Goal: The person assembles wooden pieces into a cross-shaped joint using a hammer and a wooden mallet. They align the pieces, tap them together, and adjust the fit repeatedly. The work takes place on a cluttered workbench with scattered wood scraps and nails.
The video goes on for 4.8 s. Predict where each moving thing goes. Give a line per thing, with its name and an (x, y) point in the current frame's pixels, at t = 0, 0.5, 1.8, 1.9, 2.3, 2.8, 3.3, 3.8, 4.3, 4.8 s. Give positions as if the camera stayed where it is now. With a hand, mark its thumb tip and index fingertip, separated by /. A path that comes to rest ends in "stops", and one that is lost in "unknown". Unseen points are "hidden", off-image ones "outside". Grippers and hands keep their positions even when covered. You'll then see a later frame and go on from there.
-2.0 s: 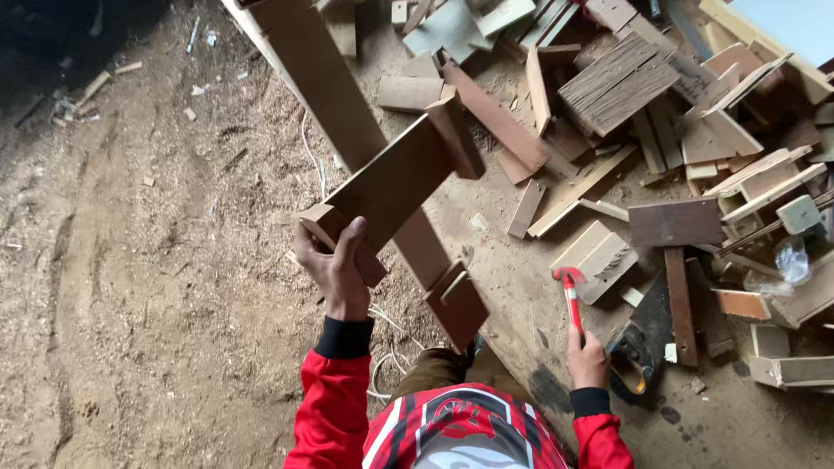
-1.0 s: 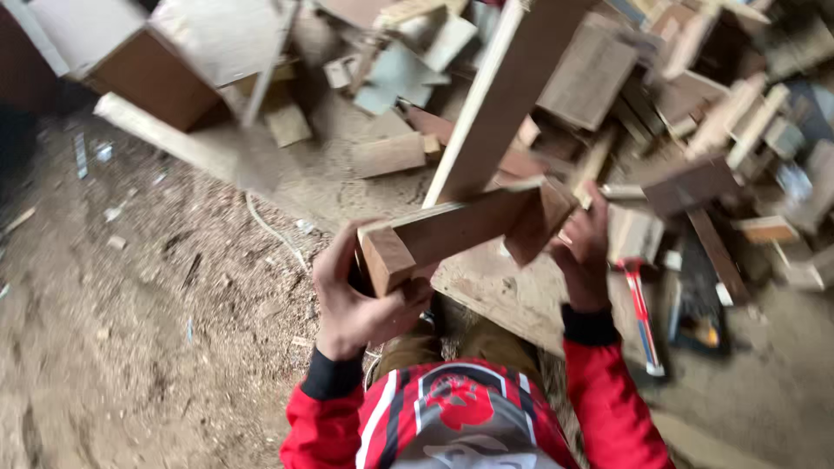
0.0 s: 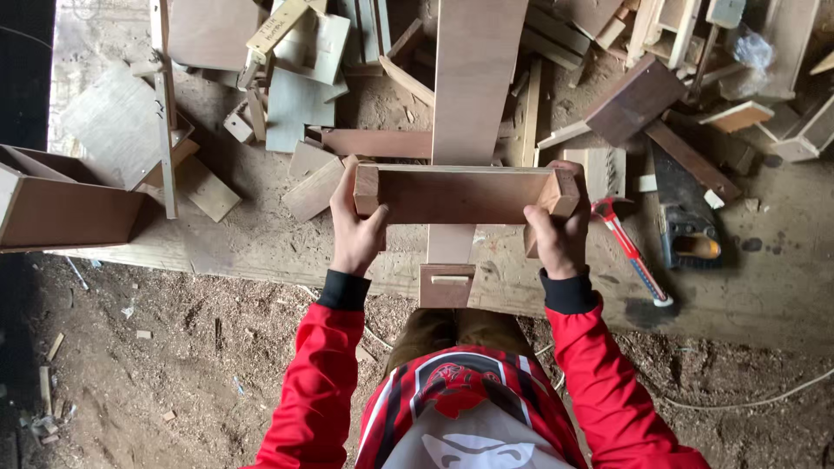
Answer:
cross-shaped wooden assembly: (461, 194) (451, 154) (437, 300) (432, 315) (417, 325) (425, 304) (428, 306) (429, 298) (417, 294) (411, 298)
red claw hammer: (629, 249) (629, 249) (629, 249) (629, 249) (629, 249) (629, 249) (595, 278) (614, 300) (422, 337) (413, 333)
left hand: (383, 204)/(353, 158) (406, 138)/(407, 137) (403, 309)/(418, 314) (410, 320)/(419, 329) (406, 331)/(407, 327) (393, 325)/(387, 322) (414, 330)/(408, 280) (413, 325)/(405, 274) (403, 319)/(402, 273) (395, 324)/(390, 274)
right hand: (532, 207)/(548, 170) (508, 139)/(524, 141) (429, 382)/(422, 361) (419, 401)/(414, 379) (451, 356)/(463, 305) (466, 330)/(455, 287) (620, 306)/(625, 279) (608, 333)/(618, 339) (432, 376)/(441, 386) (422, 369)/(432, 385)

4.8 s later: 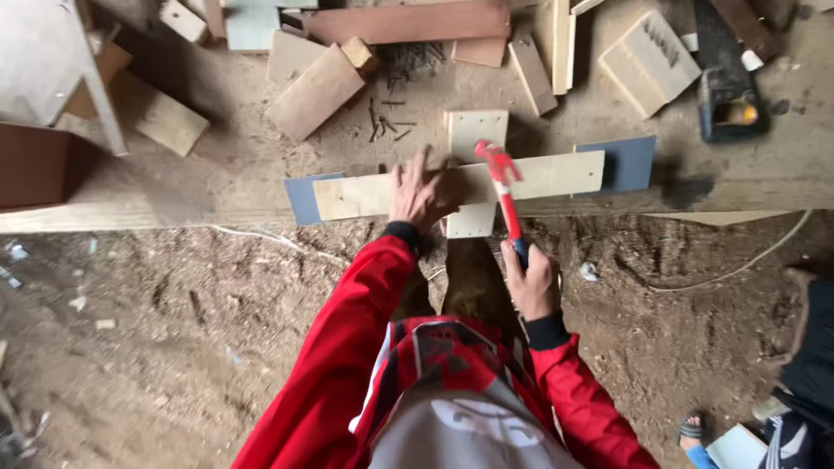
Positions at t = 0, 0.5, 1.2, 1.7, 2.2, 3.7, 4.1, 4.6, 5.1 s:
cross-shaped wooden assembly: (473, 184) (475, 182) (476, 146) (478, 145) (472, 147) (467, 149) (467, 142) (471, 155) (476, 157)
red claw hammer: (508, 208) (535, 217) (578, 207) (519, 185) (488, 178) (495, 183) (497, 176) (500, 183) (509, 209)
left hand: (457, 216)/(446, 160) (443, 213)/(441, 160) (449, 185)/(441, 123) (443, 183)/(441, 123) (442, 178)/(442, 120) (440, 123)/(426, 86) (437, 119)/(420, 84) (425, 130)/(423, 111) (455, 187)/(431, 151)
right hand: (509, 251)/(518, 267) (525, 257)/(529, 280) (557, 253)/(558, 272) (512, 226)/(520, 242) (505, 224)/(512, 236) (501, 229)/(504, 242) (504, 230)/(507, 250) (502, 226)/(502, 237) (521, 253)/(519, 265)

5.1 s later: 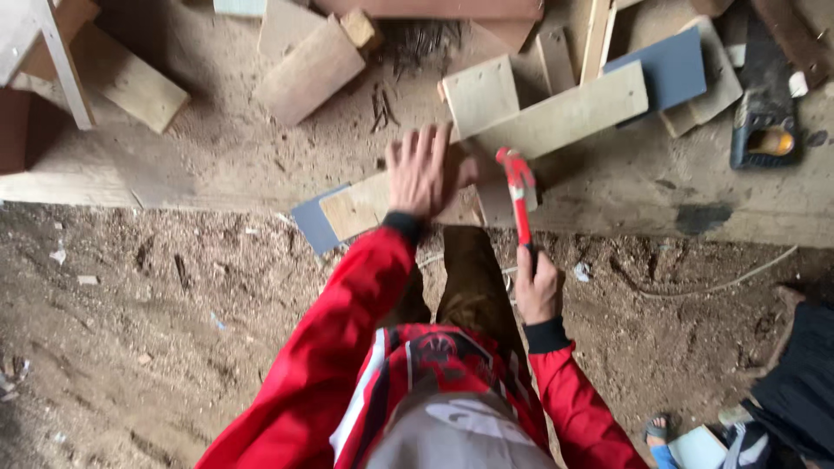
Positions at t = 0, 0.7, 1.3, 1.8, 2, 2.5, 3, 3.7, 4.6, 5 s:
cross-shaped wooden assembly: (491, 143) (492, 153) (490, 146) (493, 148) (484, 157) (485, 139) (512, 138) (474, 178) (459, 189) (457, 201)
red claw hammer: (520, 208) (543, 203) (546, 191) (548, 197) (528, 199) (545, 187) (802, 95) (520, 412) stops
wooden mallet: (791, 35) (791, 35) (791, 35) (791, 35) (791, 35) (791, 35) (791, 35) outside (502, 221) (510, 264)
left hand: (464, 173)/(441, 130) (444, 204)/(440, 138) (438, 196)/(439, 132) (442, 194)/(443, 129) (444, 192)/(448, 128) (456, 186)/(439, 121) (517, 238)/(513, 198) (501, 226)/(469, 185) (464, 257)/(461, 223) (434, 264)/(409, 224)
right hand: (524, 252)/(520, 263) (533, 239)/(527, 250) (540, 238)/(533, 254) (534, 239)/(532, 251) (534, 230)/(531, 247) (552, 227)/(544, 241) (775, 139)/(785, 144) (786, 48)/(815, 20) (534, 238)/(557, 250) (506, 278)/(516, 301)

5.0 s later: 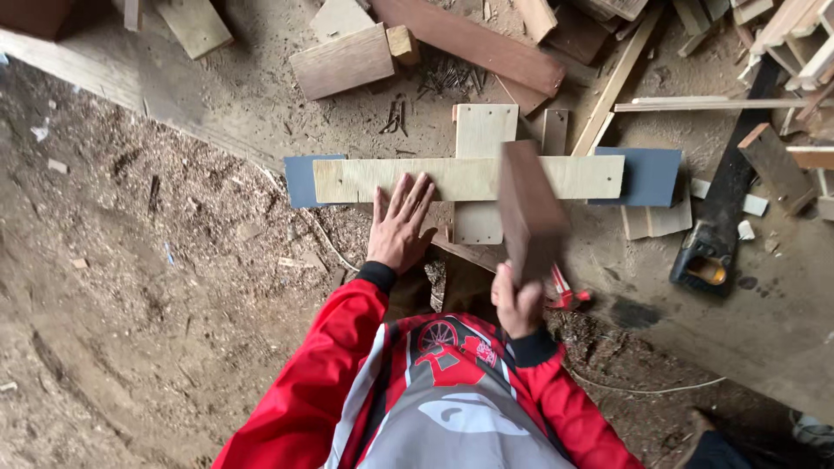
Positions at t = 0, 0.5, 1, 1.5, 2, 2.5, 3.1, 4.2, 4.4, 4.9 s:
cross-shaped wooden assembly: (480, 179) (480, 176) (480, 175) (478, 170) (478, 172) (478, 169) (473, 168) (473, 165) (471, 161) (450, 146)
wooden mallet: (529, 221) (545, 198) (538, 215) (530, 194) (531, 206) (539, 184) (511, 194) (498, 195) (545, 200) (574, 241)
left hand: (435, 231)/(430, 182) (434, 226)/(430, 183) (446, 223)/(440, 178) (434, 218)/(421, 164) (387, 186)/(388, 140) (386, 189)/(386, 140) (386, 181)/(386, 138) (380, 181)/(383, 140) (380, 179)/(379, 148) (363, 152)/(359, 142)
right hand: (496, 263)/(496, 289) (507, 256)/(506, 282) (491, 265)/(489, 288) (500, 251)/(503, 276) (496, 260)/(496, 277) (505, 252)/(508, 275) (484, 261)/(484, 280) (482, 259)/(490, 275) (519, 249)/(525, 273) (571, 258)/(571, 282)

